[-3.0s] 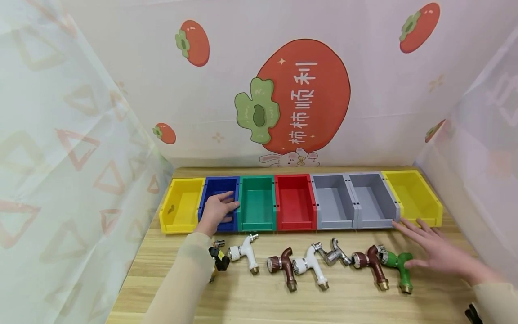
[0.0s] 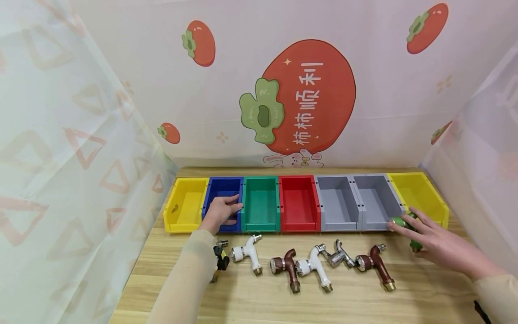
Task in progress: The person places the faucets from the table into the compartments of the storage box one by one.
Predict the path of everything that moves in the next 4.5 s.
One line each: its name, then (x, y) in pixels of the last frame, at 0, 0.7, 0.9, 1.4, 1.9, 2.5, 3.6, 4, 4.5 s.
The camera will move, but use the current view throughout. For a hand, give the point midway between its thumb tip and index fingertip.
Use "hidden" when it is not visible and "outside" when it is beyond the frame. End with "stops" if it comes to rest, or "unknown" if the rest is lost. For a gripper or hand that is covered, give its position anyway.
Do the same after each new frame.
green faucet: (410, 229) (415, 216) (414, 214) (417, 206) (423, 198) (422, 199) (416, 204) (410, 202) (409, 201)
right hand: (401, 241) (402, 231) (404, 228) (409, 220) (411, 211) (409, 205) (402, 202) stops

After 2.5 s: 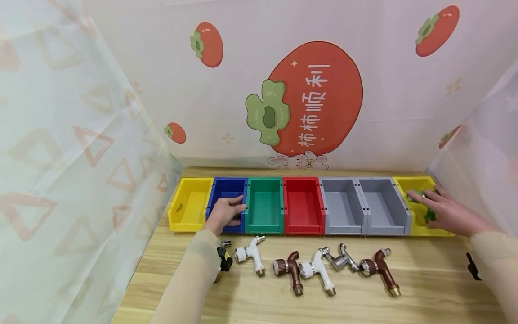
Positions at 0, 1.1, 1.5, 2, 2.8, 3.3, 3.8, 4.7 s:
green faucet: (429, 203) (422, 208) (416, 206) stops
right hand: (415, 209) (408, 206) (407, 206) (406, 204) (390, 237) (379, 266) (378, 285) (376, 284)

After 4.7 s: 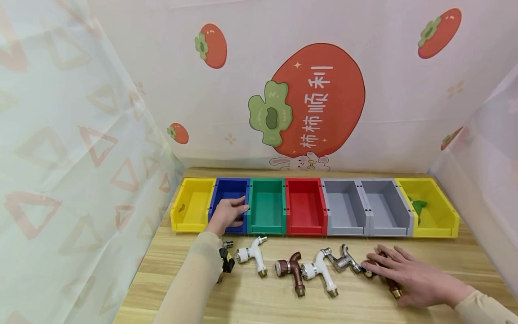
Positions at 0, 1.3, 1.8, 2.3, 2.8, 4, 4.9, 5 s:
brown faucet with brass thread: (384, 269) (385, 247) (386, 239) (386, 227) (385, 217) (385, 201) (389, 202) (389, 202)
right hand: (378, 285) (380, 259) (380, 253) (374, 240) (377, 231) (372, 210) (378, 210) (378, 212)

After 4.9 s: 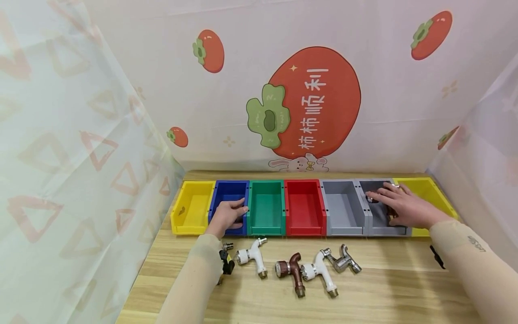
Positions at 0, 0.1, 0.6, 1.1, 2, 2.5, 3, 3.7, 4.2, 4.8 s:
right hand: (376, 210) (377, 211) (378, 212) (378, 214) (375, 215) (364, 227) (347, 246) (342, 266) stops

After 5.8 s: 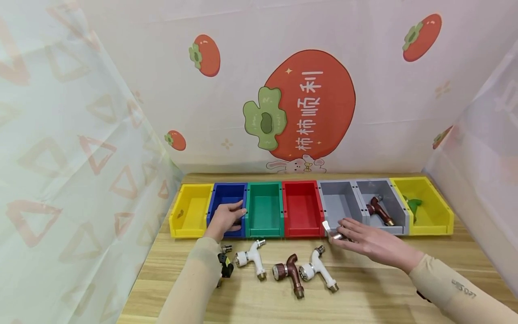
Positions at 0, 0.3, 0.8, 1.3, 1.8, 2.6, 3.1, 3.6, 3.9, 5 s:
silver metal faucet: (335, 234) (335, 225) (338, 213) (342, 210) (342, 211) stops
right hand: (342, 240) (343, 232) (346, 224) (344, 219) (343, 220) (337, 227) (325, 243) (317, 265) (315, 275) (313, 284)

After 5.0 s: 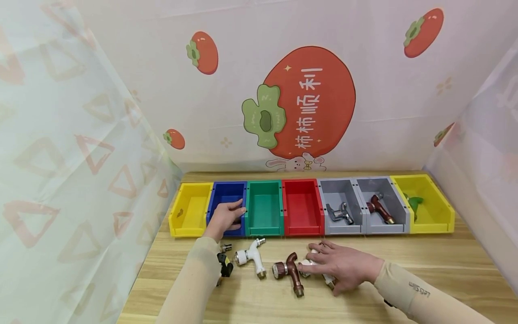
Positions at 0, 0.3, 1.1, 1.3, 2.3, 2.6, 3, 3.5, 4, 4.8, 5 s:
white faucet: (317, 265) (317, 264) (313, 257) (313, 255) (312, 236) (310, 231) (307, 221) (306, 211) stops
right hand: (313, 283) (312, 281) (309, 271) (309, 270) (308, 253) (305, 246) (302, 237) (298, 227) (295, 219) stops

